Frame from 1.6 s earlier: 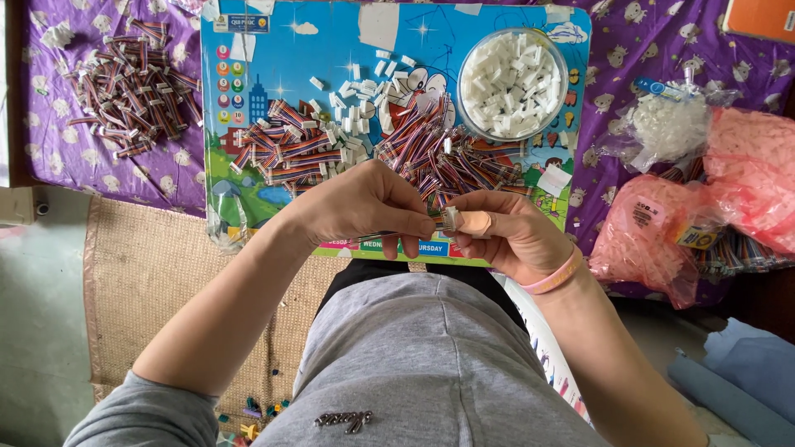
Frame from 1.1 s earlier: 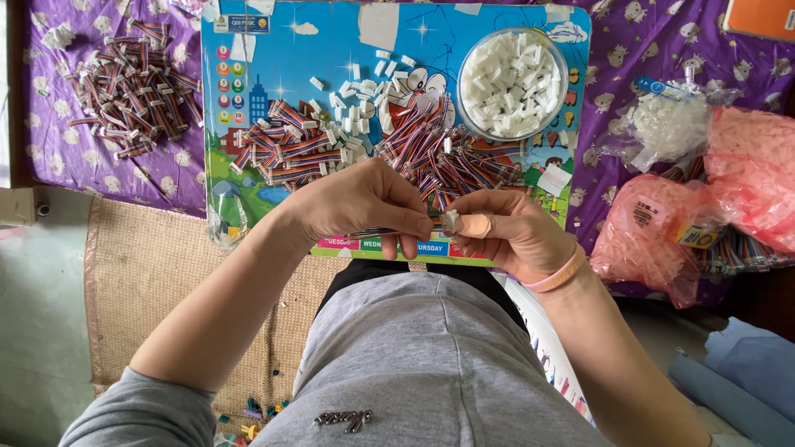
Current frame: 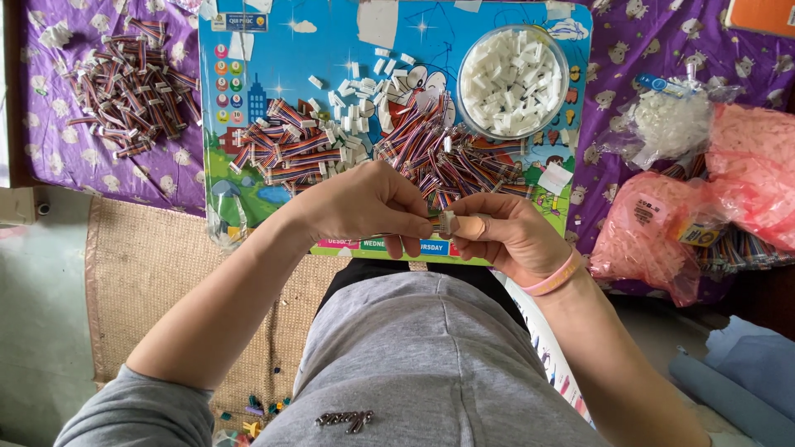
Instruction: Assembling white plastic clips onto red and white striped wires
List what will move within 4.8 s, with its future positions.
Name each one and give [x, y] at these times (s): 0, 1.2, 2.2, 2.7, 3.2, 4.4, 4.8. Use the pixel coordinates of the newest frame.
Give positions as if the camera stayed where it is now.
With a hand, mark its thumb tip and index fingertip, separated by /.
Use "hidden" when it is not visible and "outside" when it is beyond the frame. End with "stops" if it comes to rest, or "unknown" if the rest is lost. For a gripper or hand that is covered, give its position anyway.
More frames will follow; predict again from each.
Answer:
striped ribbon wire: [404, 233] [418, 217] hidden hidden hidden hidden hidden
striped ribbon wire: hidden hidden [473, 236] [452, 212] [427, 184] [415, 216] [420, 239]
white plastic clip: hidden hidden hidden hidden hidden [440, 190] [452, 223]
left hand: [428, 235]/[438, 233] [425, 222]/[432, 243] [348, 163]/[343, 136] [435, 210]/[415, 219] [429, 190]/[434, 207] [433, 204]/[439, 212] [444, 237]/[448, 247]
right hand: [459, 228]/[451, 215] [440, 218]/[443, 204] [494, 170]/[479, 184] [410, 236]/[418, 245] [422, 225]/[424, 238] [467, 189]/[445, 174] [448, 196]/[437, 186]

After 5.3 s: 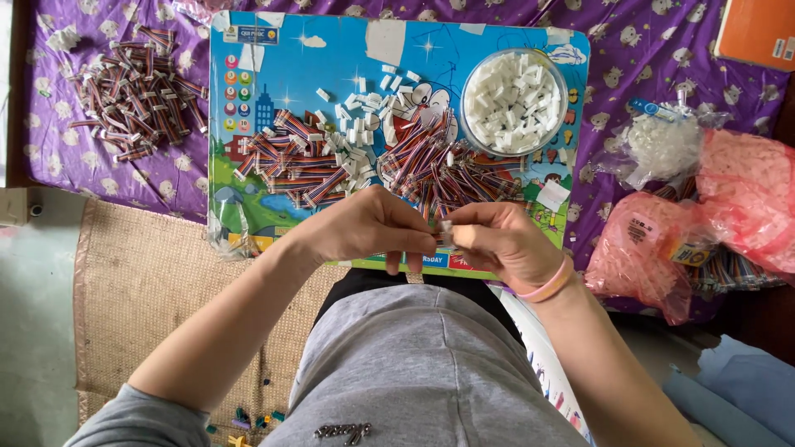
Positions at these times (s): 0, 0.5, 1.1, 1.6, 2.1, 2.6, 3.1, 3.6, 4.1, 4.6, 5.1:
striped ribbon wire: [416, 242] [408, 243] [407, 241] [417, 228] [422, 220] [420, 217] hidden hidden hidden hidden hidden
striped ribbon wire: hidden hidden hidden hidden hidden hidden [482, 244] [471, 253] [464, 182] [450, 199] [441, 252]
left hand: [432, 248]/[437, 253] [432, 241]/[434, 247] [430, 242]/[437, 246] [429, 238]/[433, 247] [428, 225]/[435, 234] [425, 224]/[428, 236] [313, 154]/[311, 130] [422, 231]/[430, 229] [455, 198]/[461, 197] [465, 192]/[476, 198] [479, 235]/[482, 247]
right hand: [453, 234]/[439, 221] [460, 240]/[450, 224] [457, 242]/[448, 225] [448, 234]/[443, 217] [443, 223]/[443, 208] [431, 223]/[433, 210] [514, 242]/[516, 238] [494, 245]/[490, 249] [451, 227]/[442, 236] [457, 242]/[467, 260] [452, 203]/[449, 204]

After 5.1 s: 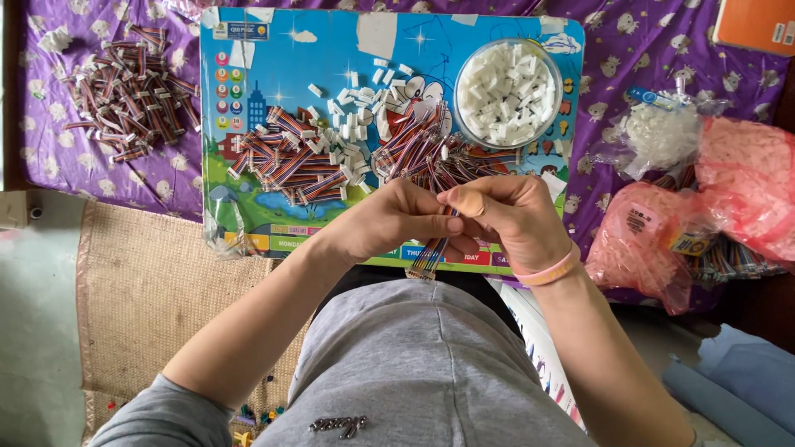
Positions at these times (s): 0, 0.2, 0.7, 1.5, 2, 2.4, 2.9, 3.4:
striped ribbon wire: [434, 247] [437, 224] [421, 223] [410, 231] [406, 233] [407, 230] [421, 223] [428, 219]
white plastic clip: hidden hidden [451, 204] [454, 219] stops
left hand: [471, 229]/[475, 241] [460, 203]/[461, 211] [443, 215]/[451, 222] [434, 228]/[438, 234] [433, 230]/[437, 233] [434, 231]/[439, 232] [435, 228]/[436, 237] [431, 222]/[439, 234]
right hand: [444, 197]/[440, 199] [466, 177]/[466, 185] [457, 209]/[451, 191] [462, 221]/[453, 209] [463, 227]/[450, 215] [456, 227]/[451, 213] [449, 225]/[449, 213] [449, 223]/[450, 210]

